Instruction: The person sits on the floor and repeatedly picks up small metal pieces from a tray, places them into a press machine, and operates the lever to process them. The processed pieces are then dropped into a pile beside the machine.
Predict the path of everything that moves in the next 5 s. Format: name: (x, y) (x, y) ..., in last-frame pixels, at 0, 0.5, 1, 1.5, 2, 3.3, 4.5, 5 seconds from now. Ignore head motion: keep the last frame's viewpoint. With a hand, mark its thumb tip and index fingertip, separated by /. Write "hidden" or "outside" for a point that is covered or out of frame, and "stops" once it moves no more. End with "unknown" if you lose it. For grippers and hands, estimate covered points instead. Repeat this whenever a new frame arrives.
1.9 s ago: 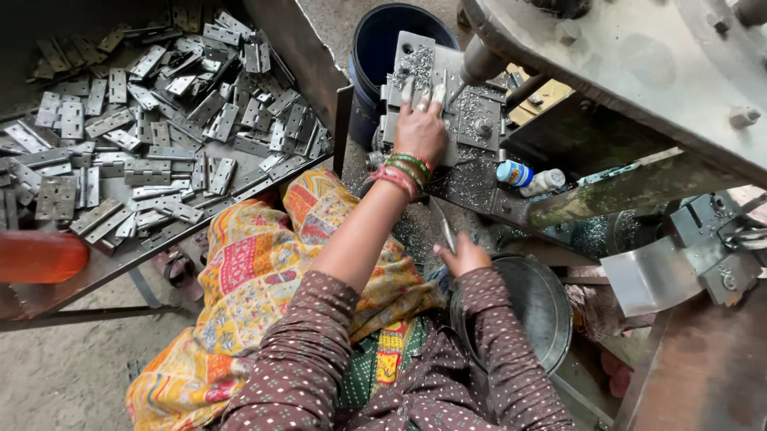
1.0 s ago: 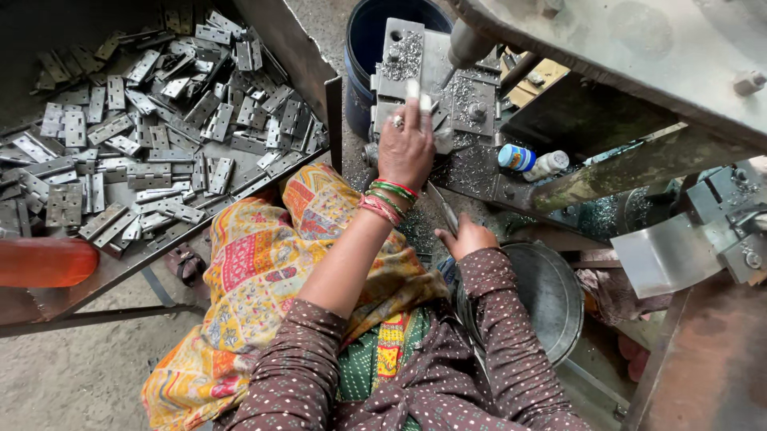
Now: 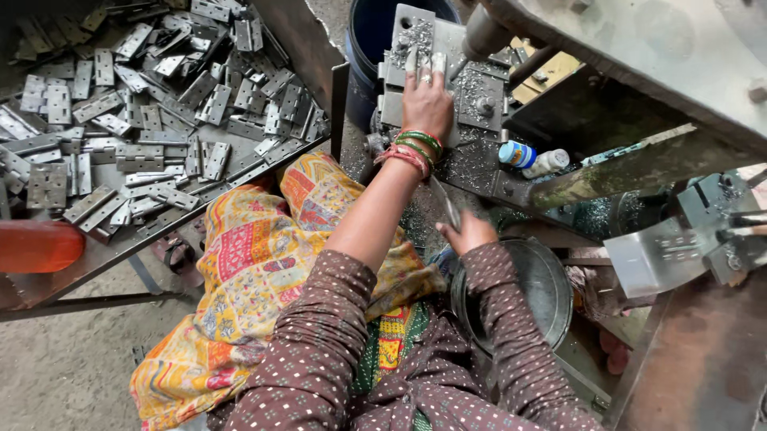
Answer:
metal lever handle: (451, 211) (453, 210) (449, 197) (431, 162) (437, 186) (430, 211) (431, 211) (447, 198)
small steel hinge: (440, 72) (440, 62) (435, 30) (435, 30) (435, 30) (435, 30) hidden hidden
small steel hinge: hidden hidden hidden hidden (296, 77) (426, 76) (432, 45) (436, 121)
left hand: (443, 97)/(439, 94) (441, 96)/(436, 96) (340, 102)/(324, 73) (268, 67)/(253, 58) (268, 61)/(254, 49) (427, 93)/(425, 87) (428, 72)/(426, 76) (439, 120)/(443, 112)
right hand: (440, 228)/(461, 221) (441, 226)/(463, 222) (437, 214)/(459, 217) (417, 176)/(440, 182) (423, 202)/(446, 201) (424, 225)/(444, 221) (420, 228)/(441, 223) (433, 214)/(459, 209)

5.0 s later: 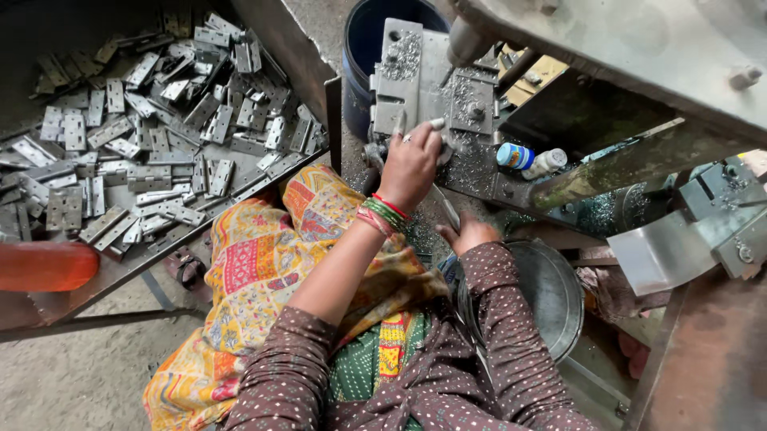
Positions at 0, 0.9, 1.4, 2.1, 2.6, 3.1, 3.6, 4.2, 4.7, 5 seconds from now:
metal lever handle: (451, 213) (452, 211) (447, 216) (443, 219) (449, 199) (434, 179) (430, 178) (439, 199) (446, 211) (450, 211)
small steel hinge: (439, 141) (429, 100) (428, 91) (430, 66) (431, 46) stops
small steel hinge: hidden hidden hidden hidden hidden hidden hidden (247, 94) (441, 116) (445, 122)
left hand: (437, 146)/(439, 140) (431, 125)/(428, 123) (428, 116)/(426, 114) (430, 98)/(426, 98) (291, 104)/(276, 91) (256, 107)/(240, 97) (247, 90)/(240, 56) (244, 113)/(249, 92) (441, 151)/(438, 121) (434, 150)/(431, 132)
right hand: (438, 228)/(463, 222) (439, 227)/(466, 222) (438, 230)/(460, 222) (434, 230)/(453, 227) (438, 219)/(461, 218) (422, 193)/(444, 193) (418, 193)/(438, 193) (426, 214)/(448, 210) (434, 230)/(459, 225) (435, 227)/(462, 220)

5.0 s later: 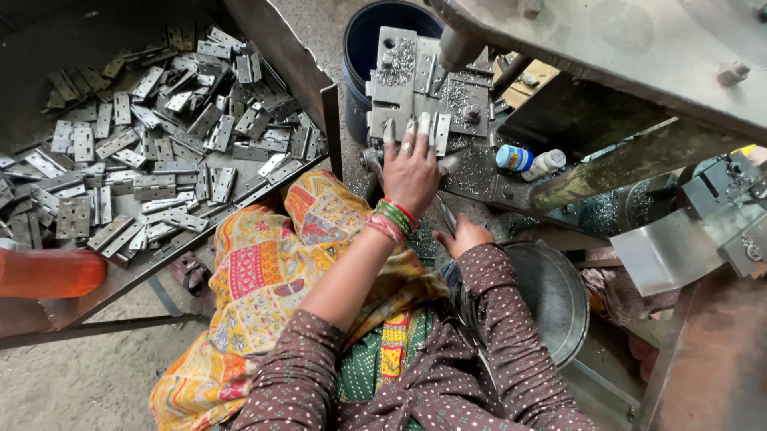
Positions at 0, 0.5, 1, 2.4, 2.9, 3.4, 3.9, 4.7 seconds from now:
metal lever handle: (448, 219) (444, 220) (443, 218) (436, 225) (435, 228) (447, 218) (447, 215) (436, 227)
small steel hinge: (439, 134) (422, 102) (421, 102) (424, 86) (426, 70) (443, 149) (427, 112) (423, 98)
left hand: (429, 161)/(426, 144) (423, 126)/(419, 115) (417, 126)/(416, 119) (417, 119)/(413, 117) (420, 98)/(419, 98) (427, 161)/(431, 144) (413, 125)/(412, 102) (420, 122)/(417, 118)
right hand: (435, 235)/(461, 227) (434, 235)/(457, 232) (432, 235)/(454, 228) (424, 237)/(447, 233) (426, 240)/(448, 230) (435, 229)/(459, 225) (432, 229)/(459, 227) (426, 239)/(445, 235)

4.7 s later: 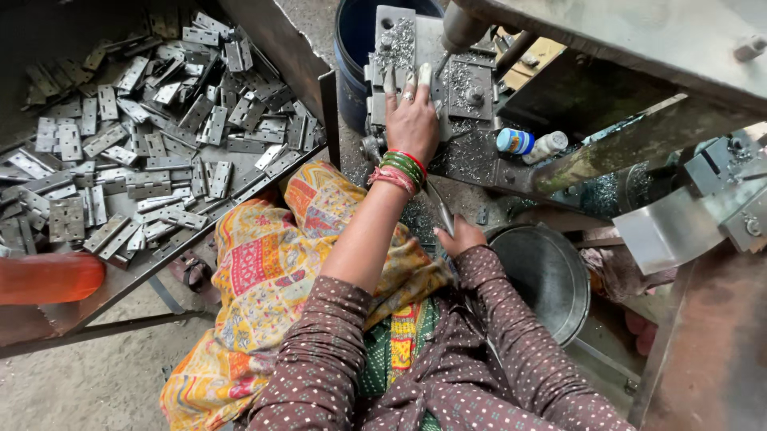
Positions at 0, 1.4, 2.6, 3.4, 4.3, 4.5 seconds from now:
metal lever handle: (445, 217) (452, 205) (454, 184) (443, 176) (452, 192) (452, 193)
small steel hinge: (428, 86) (428, 66) (427, 36) stops
small steel hinge: hidden hidden hidden (207, 88) (306, 43) (317, 48)
left hand: (430, 112)/(427, 108) (429, 93)/(426, 90) (287, 111)/(270, 91) (218, 107)/(217, 100) (295, 65)/(282, 52) (303, 66)/(288, 49)
right hand: (435, 229)/(453, 224) (442, 224)/(463, 218) (445, 205)/(470, 200) (432, 195)/(456, 189) (442, 210)/(466, 204) (443, 210)/(466, 204)

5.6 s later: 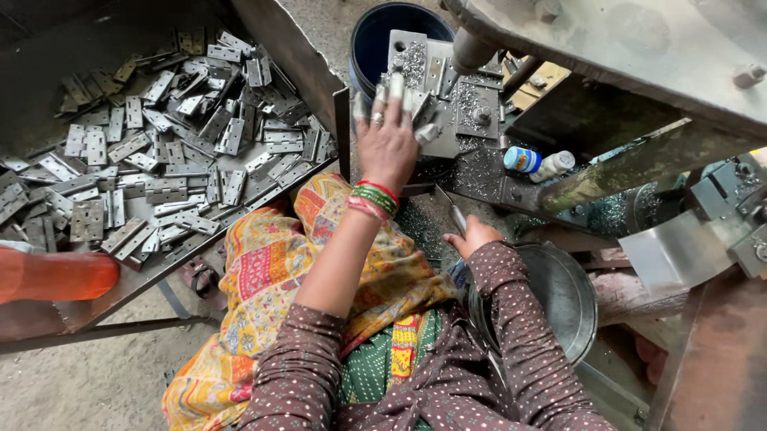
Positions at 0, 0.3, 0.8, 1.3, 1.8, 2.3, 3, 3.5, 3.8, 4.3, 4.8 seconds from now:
small steel hinge: (415, 105) (437, 120) (435, 105) (435, 94) (433, 88) (437, 84) (442, 133) (439, 102) (441, 119) (439, 103) (437, 85)
left hand: (408, 129)/(403, 107) (434, 148)/(432, 141) (437, 133)/(431, 127) (432, 123)/(428, 121) (434, 123)/(430, 118) (433, 115)/(430, 113) (442, 165)/(442, 150) (449, 114)/(449, 100) (442, 146)/(430, 122) (437, 127)/(437, 118) (439, 107)/(435, 103)

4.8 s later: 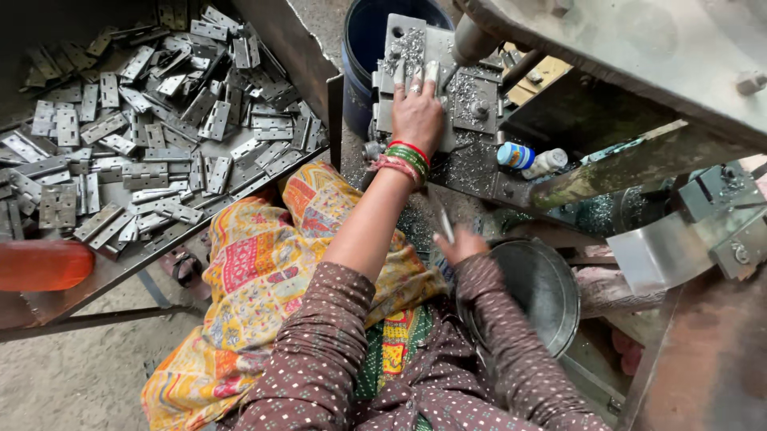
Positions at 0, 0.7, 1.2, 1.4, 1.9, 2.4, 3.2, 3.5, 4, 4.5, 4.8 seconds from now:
metal lever handle: (445, 223) (441, 225) (437, 206) (450, 191) (442, 186) (449, 209) (449, 220) (447, 222) (439, 227) (440, 228) (445, 217)
small steel hinge: (433, 79) (436, 67) (435, 47) (435, 47) (435, 47) (435, 47) (435, 47) (435, 47) (435, 47) (435, 47) hidden
small steel hinge: hidden hidden hidden hidden (159, 79) (378, 83) (435, 97) (434, 93) (433, 87) (433, 76) (434, 72)
left hand: (435, 103)/(431, 99) (432, 113)/(428, 115) (293, 116)/(277, 89) (203, 100)/(178, 73) (165, 89)/(159, 78) (372, 105)/(375, 84) (436, 124)/(431, 119) (435, 128)/(429, 126) (429, 124)/(426, 115) (429, 112)/(428, 107) (432, 112)/(428, 109)
right hand: (435, 236)/(456, 236) (430, 238)/(450, 234) (426, 227)/(447, 213) (437, 209)/(460, 204) (431, 201)/(453, 198) (437, 223)/(460, 219) (439, 233)/(462, 231) (437, 239)/(458, 235) (429, 237)/(448, 233) (431, 233)/(451, 231) (439, 231)/(458, 229)

